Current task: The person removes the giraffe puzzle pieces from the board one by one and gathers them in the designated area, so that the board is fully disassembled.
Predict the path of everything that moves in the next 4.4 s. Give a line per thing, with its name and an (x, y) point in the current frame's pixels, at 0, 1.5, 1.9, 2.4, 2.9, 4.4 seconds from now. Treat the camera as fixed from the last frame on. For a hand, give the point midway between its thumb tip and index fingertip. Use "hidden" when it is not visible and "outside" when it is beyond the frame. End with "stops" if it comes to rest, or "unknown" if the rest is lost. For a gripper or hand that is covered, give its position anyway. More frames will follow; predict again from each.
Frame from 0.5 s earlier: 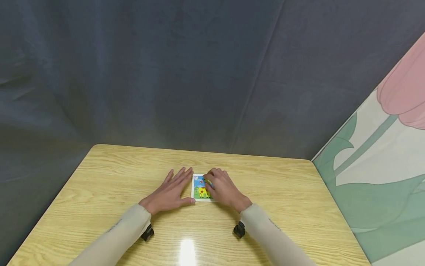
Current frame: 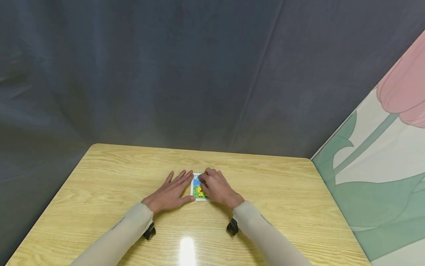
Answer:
blue puzzle piece with white cloud: (197, 179) (197, 178) (198, 179) (200, 179) (214, 176) hidden
right hand: (204, 182) (202, 178) (203, 176) (206, 175) (222, 173) (224, 173)

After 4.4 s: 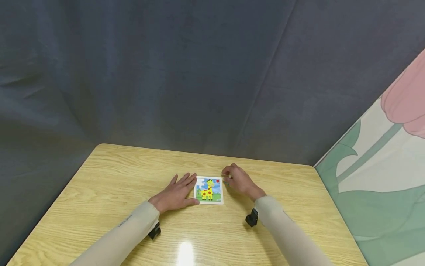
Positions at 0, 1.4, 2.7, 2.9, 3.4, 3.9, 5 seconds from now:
giraffe head puzzle piece: (209, 183) (209, 183) (210, 181) (210, 182) (214, 181) (227, 179) (245, 181)
right hand: (227, 177) (212, 184) (212, 182) (212, 181) (219, 179) (232, 176) (250, 179)

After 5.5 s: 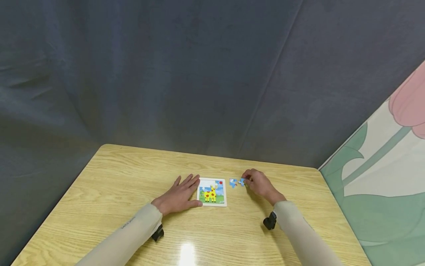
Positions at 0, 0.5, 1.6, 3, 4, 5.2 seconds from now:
blue puzzle piece with red sun: (220, 184) (220, 184) (219, 183) (220, 183) (237, 183) (258, 184)
right hand: (248, 181) (248, 181) (225, 185) (225, 181) (244, 178) (265, 180)

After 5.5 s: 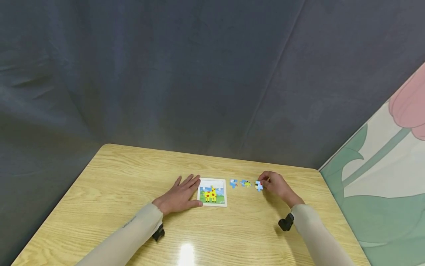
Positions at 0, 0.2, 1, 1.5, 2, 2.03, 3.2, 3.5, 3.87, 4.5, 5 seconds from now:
right hand: (265, 182) (264, 182) (261, 181) (254, 179) (241, 179) (240, 179) (210, 192) stops

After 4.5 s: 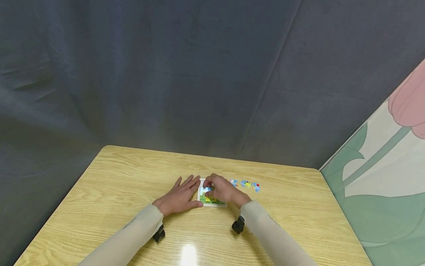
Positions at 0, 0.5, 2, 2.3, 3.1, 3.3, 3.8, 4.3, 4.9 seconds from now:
blue, green and yellow puzzle piece: (203, 192) (203, 192) (204, 191) (204, 190) (206, 188) (210, 187) (220, 188) (231, 195) (233, 198)
right hand: (209, 192) (209, 192) (210, 190) (210, 189) (212, 186) (215, 185) (225, 187) (236, 195) (238, 197)

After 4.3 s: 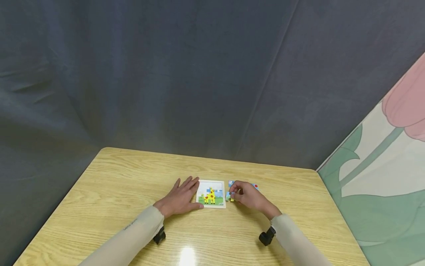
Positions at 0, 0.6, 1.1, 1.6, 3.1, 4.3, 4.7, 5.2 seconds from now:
right hand: (235, 195) (237, 198) (236, 198) (238, 195) (218, 194) (218, 190) (218, 188) (223, 188)

